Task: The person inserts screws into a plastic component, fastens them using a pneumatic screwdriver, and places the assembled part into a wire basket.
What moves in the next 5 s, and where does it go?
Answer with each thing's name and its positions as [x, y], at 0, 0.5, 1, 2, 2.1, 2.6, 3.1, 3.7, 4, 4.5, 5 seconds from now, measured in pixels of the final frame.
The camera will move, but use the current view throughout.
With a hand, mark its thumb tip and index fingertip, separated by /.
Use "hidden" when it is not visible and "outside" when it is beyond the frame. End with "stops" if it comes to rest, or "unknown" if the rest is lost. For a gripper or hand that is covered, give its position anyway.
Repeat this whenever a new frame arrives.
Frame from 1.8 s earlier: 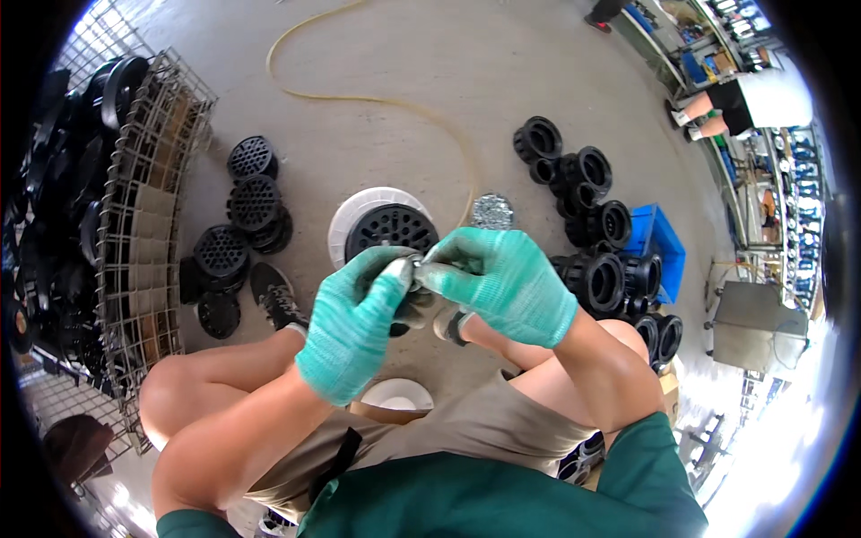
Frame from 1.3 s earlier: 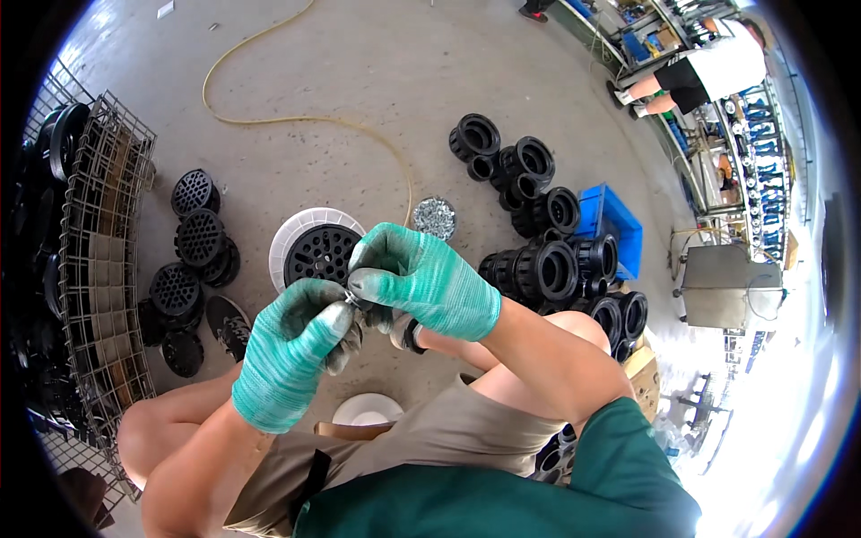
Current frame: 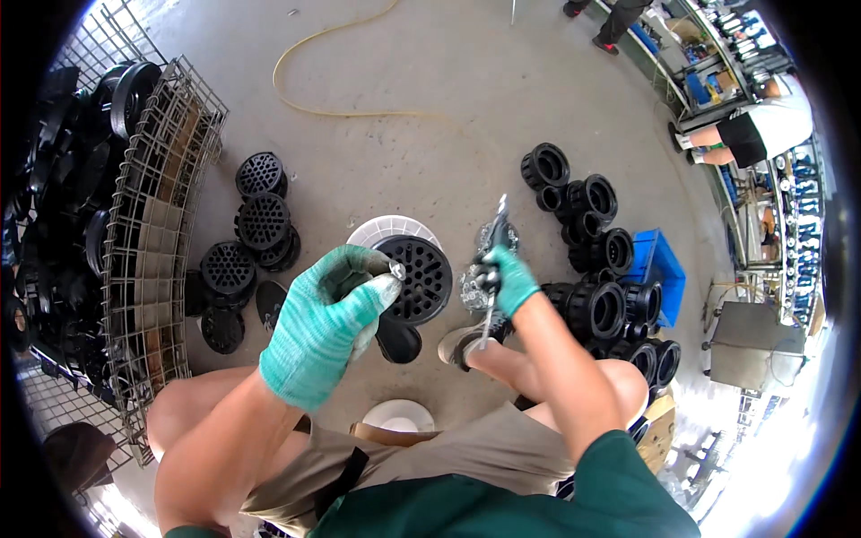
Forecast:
green pneumatic screwdriver: [496, 256] [628, 204] [602, 197] [537, 193] [526, 197] [506, 201] [472, 204] [462, 198] [453, 205] [530, 161] [461, 255]
silver screw with washer: [397, 270] [427, 299] [417, 297] [394, 244] [397, 241] [404, 241] hidden hidden hidden [408, 244] [408, 244]
left hand: [393, 276]/[387, 269] [425, 312]/[425, 299] [424, 301]/[416, 291] [391, 256]/[388, 237] [392, 253]/[386, 235] [405, 249]/[399, 231] [401, 265]/[389, 232] [402, 272]/[394, 231] [401, 272]/[395, 231] [392, 233]/[393, 229] [405, 260]/[419, 235]
right hand: [487, 252]/[487, 255] [633, 189]/[617, 167] [598, 174]/[594, 154] [497, 192]/[511, 157] [481, 200]/[497, 164] [456, 217]/[471, 175] [421, 226]/[424, 189] [413, 229]/[412, 195] [407, 238]/[402, 203] [469, 188]/[470, 141] [451, 288]/[449, 241]

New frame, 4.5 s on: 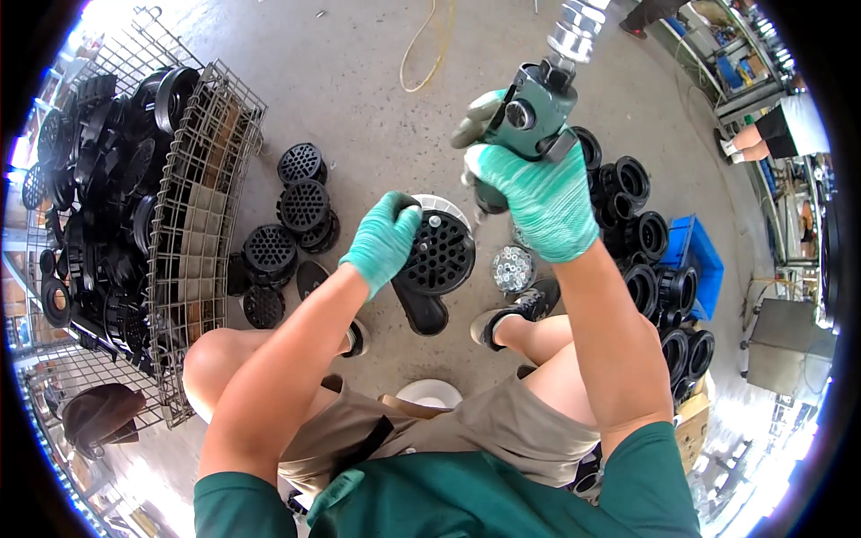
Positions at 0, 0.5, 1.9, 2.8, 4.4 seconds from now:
green pneumatic screwdriver: [527, 128] [476, 222] [499, 206] [493, 202] [571, 189]
silver screw with washer: hidden hidden [453, 233] [447, 237] [444, 268]
left hand: [419, 209]/[422, 207] [426, 229]/[441, 208] [451, 233]/[451, 209] [460, 248]/[451, 236] [442, 275]/[440, 257]
right hand: [473, 155]/[471, 114] [467, 253]/[464, 208] [461, 237]/[471, 205] [458, 227]/[469, 206] [554, 167]/[558, 148]

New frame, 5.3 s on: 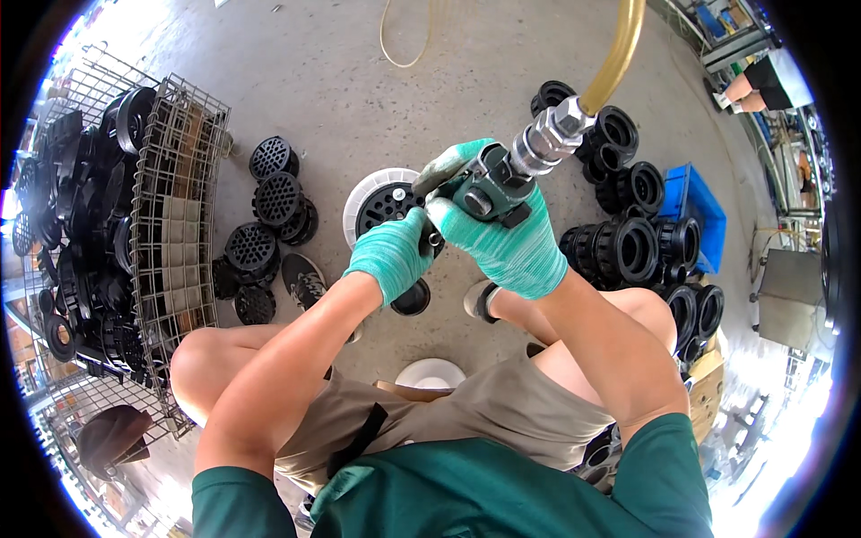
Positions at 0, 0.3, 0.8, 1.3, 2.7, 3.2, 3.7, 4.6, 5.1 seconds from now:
green pneumatic screwdriver: [487, 188] [470, 219] [462, 222] [447, 199] [463, 183] [464, 177] [443, 170] [531, 96] [521, 98]
silver screw with washer: hidden hidden hidden [398, 225] [405, 196] [404, 187] [380, 180] [346, 203] [349, 209]
left hand: [428, 245]/[421, 233] [428, 250]/[418, 229] [426, 254]/[418, 229] [378, 180]/[412, 180] [390, 205]/[386, 160] [393, 202]/[396, 178] [373, 194]/[371, 165] [340, 208]/[344, 196] [340, 210]/[355, 217]
right hand: [431, 211]/[435, 171] [428, 241]/[423, 206] [419, 245]/[412, 207] [433, 230]/[420, 185] [418, 201]/[423, 175] [418, 188]/[421, 164] [392, 178]/[399, 155] [543, 39]/[520, 46] [538, 36]/[506, 46]

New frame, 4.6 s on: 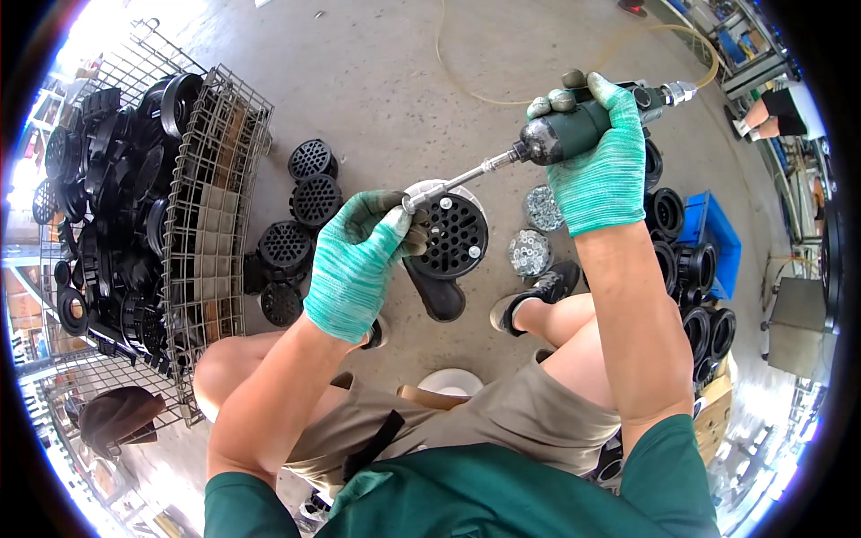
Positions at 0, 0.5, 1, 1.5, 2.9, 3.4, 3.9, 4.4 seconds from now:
green pneumatic screwdriver: [581, 125] [574, 126] [575, 131] [506, 164] [436, 232] [432, 224] [427, 227] [421, 226]
silver screw with washer: [408, 206] [408, 213] [413, 220] [418, 245] hidden hidden hidden hidden
left hand: [404, 210]/[405, 199] [402, 212]/[411, 220] [410, 224]/[414, 211] [408, 251]/[409, 235] [420, 226]/[430, 214] [438, 258]/[428, 211] [441, 258]/[430, 211] [435, 263]/[428, 217]
right hand: [594, 76]/[575, 80] [592, 73]/[564, 79] [592, 77]/[563, 83] [476, 156]/[484, 137] [395, 263]/[385, 230] [395, 256]/[387, 233] [394, 257]/[383, 236] [389, 258]/[375, 233]

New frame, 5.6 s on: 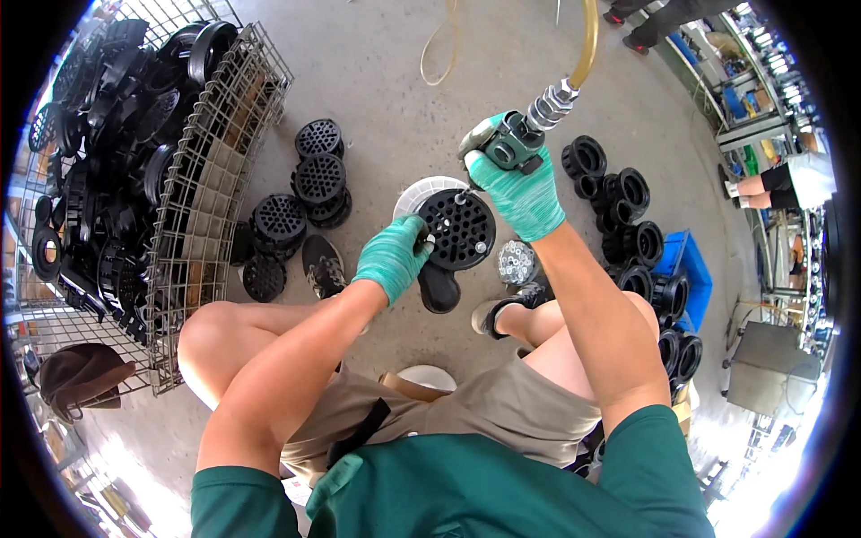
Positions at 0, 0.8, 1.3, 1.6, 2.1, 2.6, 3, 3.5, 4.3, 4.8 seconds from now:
green pneumatic screwdriver: [511, 145] [537, 145] [554, 201] [544, 214] [540, 220] [555, 203] [498, 192] [462, 208] [457, 204] [520, 155]
left hand: [428, 243]/[422, 232] [428, 243]/[422, 233] [426, 239]/[419, 232] [424, 242]/[418, 229] [426, 240]/[418, 229] [426, 242]/[419, 229] [431, 259]/[425, 227] [434, 255]/[430, 213] [433, 258]/[431, 198] [429, 243]/[425, 224]
right hand: [471, 157]/[474, 142] [497, 149]/[504, 124] [512, 212]/[519, 182] [501, 224]/[507, 201] [498, 231]/[506, 207] [504, 215]/[508, 191] [451, 206]/[457, 174] [423, 226]/[420, 201] [417, 228]/[413, 202] [463, 170]/[468, 136]

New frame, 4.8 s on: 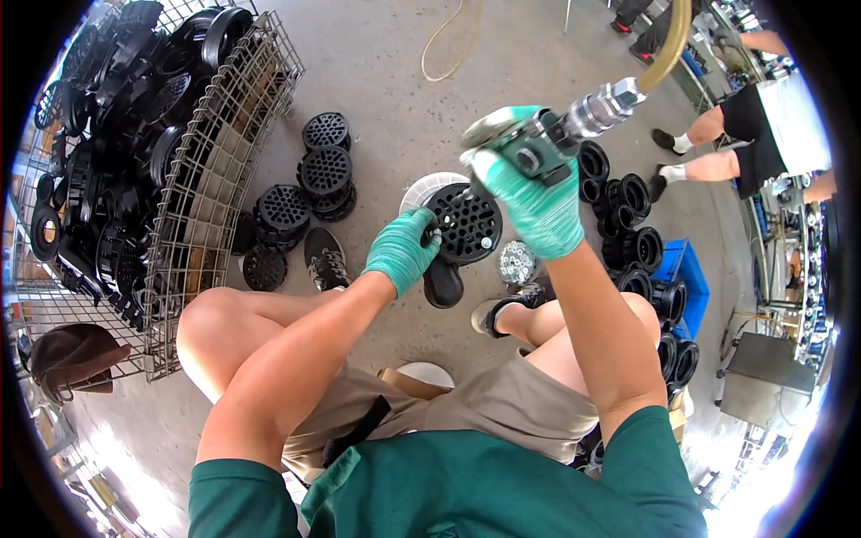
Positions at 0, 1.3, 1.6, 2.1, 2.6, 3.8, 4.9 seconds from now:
green pneumatic screwdriver: [533, 149] [561, 186] [558, 203] [550, 214] [546, 216] [600, 174] [532, 143]
left hand: [434, 238]/[431, 220] [434, 238]/[431, 224] [434, 237]/[431, 222] [434, 236]/[430, 221] [432, 236]/[429, 221] [458, 199]/[459, 184] [462, 219]/[450, 186]
right hand: [477, 161]/[483, 128] [519, 190]/[527, 161] [516, 211]/[527, 181] [506, 223]/[514, 202] [501, 224]/[507, 203] [556, 171]/[567, 145] [486, 145]/[494, 126]

